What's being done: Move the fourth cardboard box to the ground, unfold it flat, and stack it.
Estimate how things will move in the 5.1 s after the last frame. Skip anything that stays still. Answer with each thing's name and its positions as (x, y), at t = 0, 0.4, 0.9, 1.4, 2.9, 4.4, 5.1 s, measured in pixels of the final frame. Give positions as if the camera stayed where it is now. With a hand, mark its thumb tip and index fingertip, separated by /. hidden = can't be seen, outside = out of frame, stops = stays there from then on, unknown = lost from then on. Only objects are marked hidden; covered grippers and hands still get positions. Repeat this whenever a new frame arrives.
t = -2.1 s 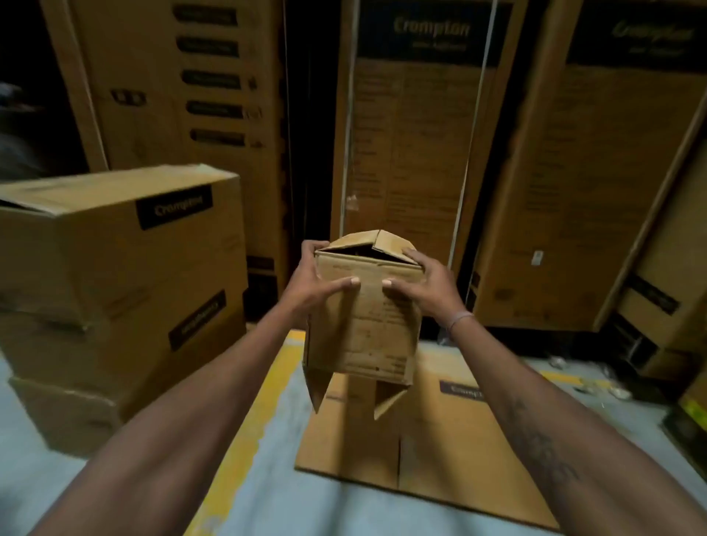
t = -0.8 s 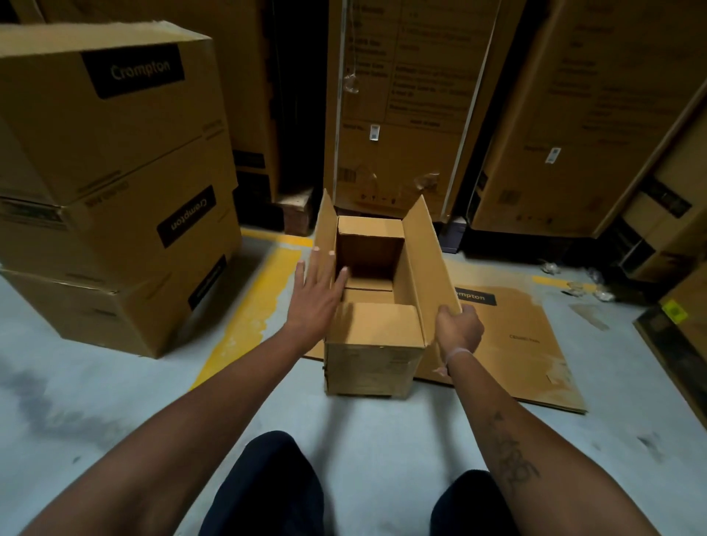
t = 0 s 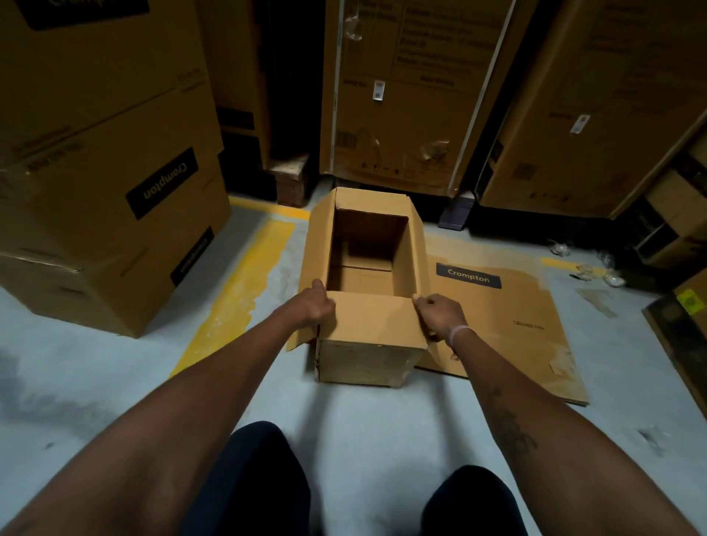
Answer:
boAt cardboard box: (366, 293) (357, 296) (357, 291) (359, 310) (355, 283) (359, 315) (350, 312)
left hand: (331, 297)/(317, 289) (332, 294)/(316, 275) (362, 336)/(353, 324) (296, 322)/(281, 277) (428, 316)/(458, 274) (293, 280)/(282, 275) (374, 316)/(370, 284)
right hand: (417, 294)/(419, 310) (371, 345)/(376, 356) (374, 332)/(391, 304) (355, 352)/(380, 333) (478, 264)/(485, 263) (387, 308)/(410, 274) (383, 312)/(416, 279)

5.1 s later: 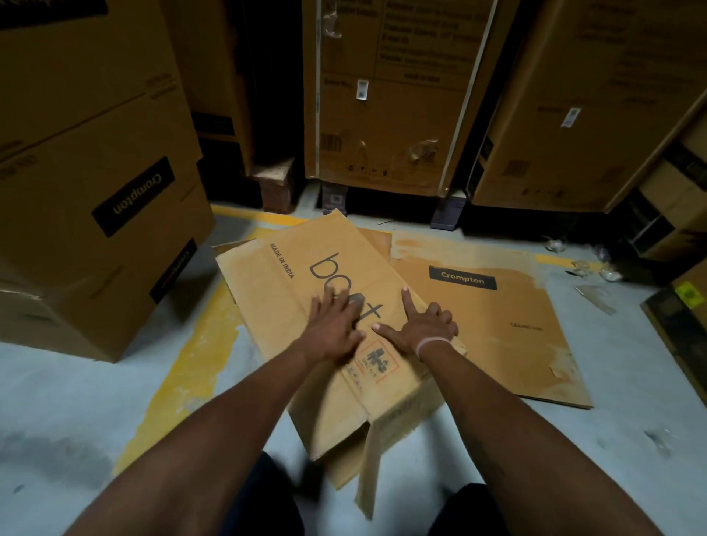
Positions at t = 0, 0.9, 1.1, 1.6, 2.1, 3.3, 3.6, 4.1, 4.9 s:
boAt cardboard box: (340, 326) (354, 325) (356, 307) (339, 297) (338, 293) (340, 310) (349, 311) (383, 309) (419, 312)
left hand: (365, 330)/(360, 295) (418, 423)/(434, 340) (377, 394)/(411, 319) (392, 319)/(392, 309) (390, 322)/(381, 318) (376, 394)/(368, 344) (372, 417)/(375, 347) (375, 386)/(382, 340) (382, 372)/(388, 332)
right hand: (375, 325)/(408, 288) (472, 326)/(481, 325) (475, 318)/(475, 311) (417, 259)/(398, 293) (402, 275)/(393, 321) (403, 351)/(413, 371) (407, 342)/(425, 350) (428, 359)/(456, 348) (519, 362)/(554, 347)

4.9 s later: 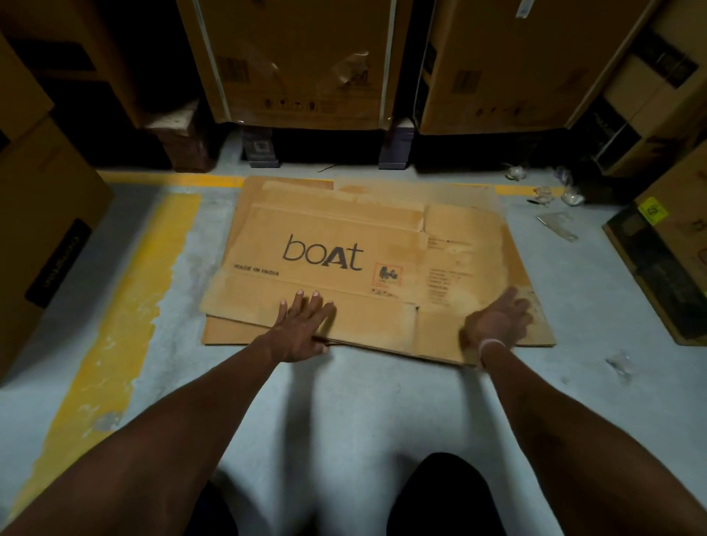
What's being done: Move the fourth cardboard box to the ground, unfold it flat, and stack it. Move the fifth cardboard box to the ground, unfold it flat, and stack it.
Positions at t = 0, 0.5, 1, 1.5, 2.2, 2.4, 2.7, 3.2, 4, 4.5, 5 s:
boAt cardboard box: (362, 273) (364, 260) (359, 249) (355, 250) hidden hidden hidden hidden hidden hidden hidden
left hand: (325, 349)/(329, 301) (308, 347)/(312, 299) (312, 343)/(307, 288) (305, 342)/(307, 286) (218, 288)/(218, 229) (124, 249)/(109, 171) outside unknown
right hand: (477, 314)/(514, 292) (371, 342)/(387, 306) (406, 341)/(400, 294) (398, 336)/(398, 294) (327, 276)/(333, 218) (253, 225)/(258, 150) (35, 105)/outside outside outside unknown

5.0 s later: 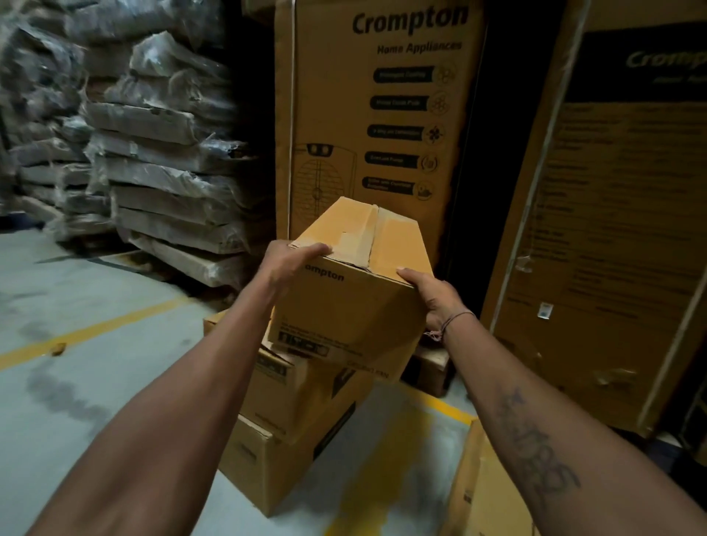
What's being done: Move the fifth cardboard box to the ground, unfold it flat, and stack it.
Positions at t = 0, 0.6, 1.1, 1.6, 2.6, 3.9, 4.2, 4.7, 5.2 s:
Crompton ceiling fan cardboard box: (356, 282) (516, 379) (558, 513) outside (593, 455) (561, 504) (568, 523) (600, 432) (568, 425)
left hand: (331, 246)/(314, 251) (509, 375)/(489, 358) outside/(529, 482) outside/(515, 515) outside/(516, 491) (546, 479)/(531, 480) (548, 345)/(558, 383) (647, 323)/(568, 325) (553, 489)/(506, 424)
right hand: (390, 268)/(401, 282) (606, 397)/(612, 392) outside outside outside outside outside outside outside/(687, 518)

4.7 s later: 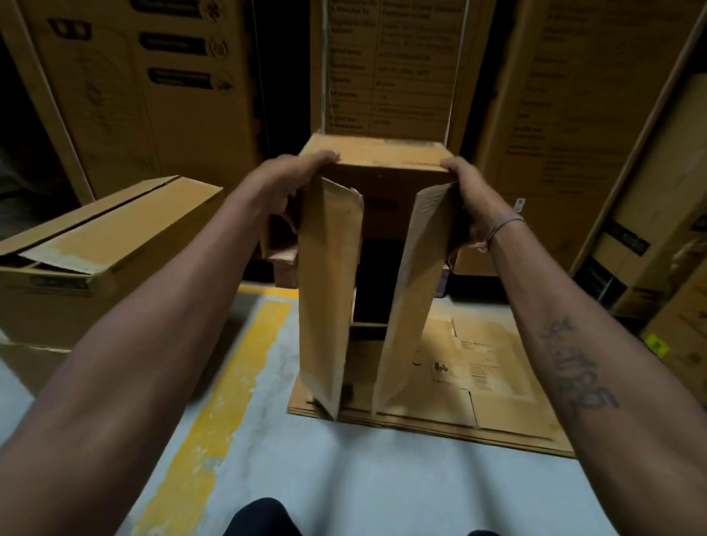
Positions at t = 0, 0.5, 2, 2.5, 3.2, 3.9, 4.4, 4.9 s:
Crompton ceiling fan cardboard box: (373, 260) (365, 266) (325, 364) (327, 366) (343, 356) (379, 315) (354, 350) (358, 358)
left hand: (340, 153)/(312, 174) (329, 296)/(303, 268) (275, 378)/(274, 355) (291, 415)/(289, 371) (375, 406)/(351, 358) (324, 275)/(325, 276) (283, 349)/(290, 360) (298, 347)/(235, 328)
right hand: (443, 161)/(434, 195) (407, 282)/(406, 287) (354, 447)/(343, 401) (345, 371)/(368, 374) (434, 388)/(439, 397) (382, 206)/(367, 227) (416, 351)/(429, 374) (393, 385)/(387, 400)

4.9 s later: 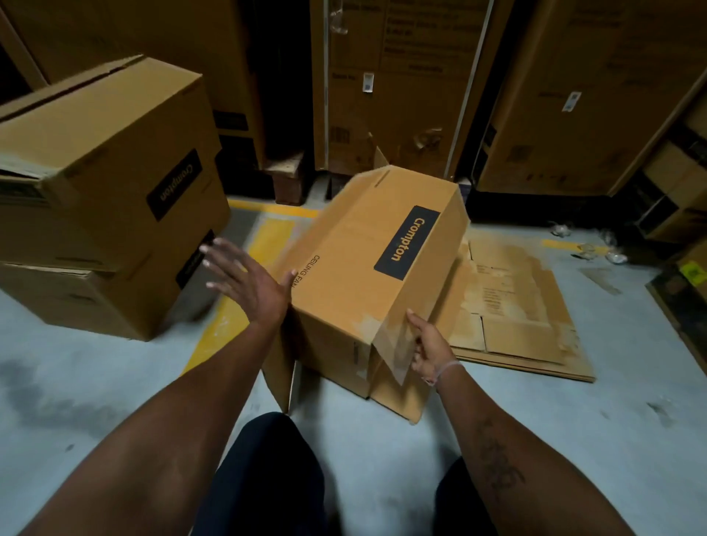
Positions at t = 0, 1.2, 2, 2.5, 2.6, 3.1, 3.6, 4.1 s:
Crompton ceiling fan cardboard box: (367, 282) (368, 277) (355, 263) (337, 260) (338, 255) (354, 257) (356, 258) (374, 295)
left hand: (300, 269)/(225, 247) (385, 277)/(373, 268) (353, 247)/(347, 237) (281, 241)/(266, 196) (303, 251)/(313, 218) (326, 271)/(331, 231) (346, 258)/(351, 231) (359, 314)/(369, 280)
right hand: (405, 311)/(397, 325) (427, 296)/(415, 339) (355, 261)/(351, 257) (304, 277)/(324, 261) (333, 265)/(350, 250) (428, 234)/(458, 218) (393, 215)/(389, 220) (432, 285)/(430, 289)

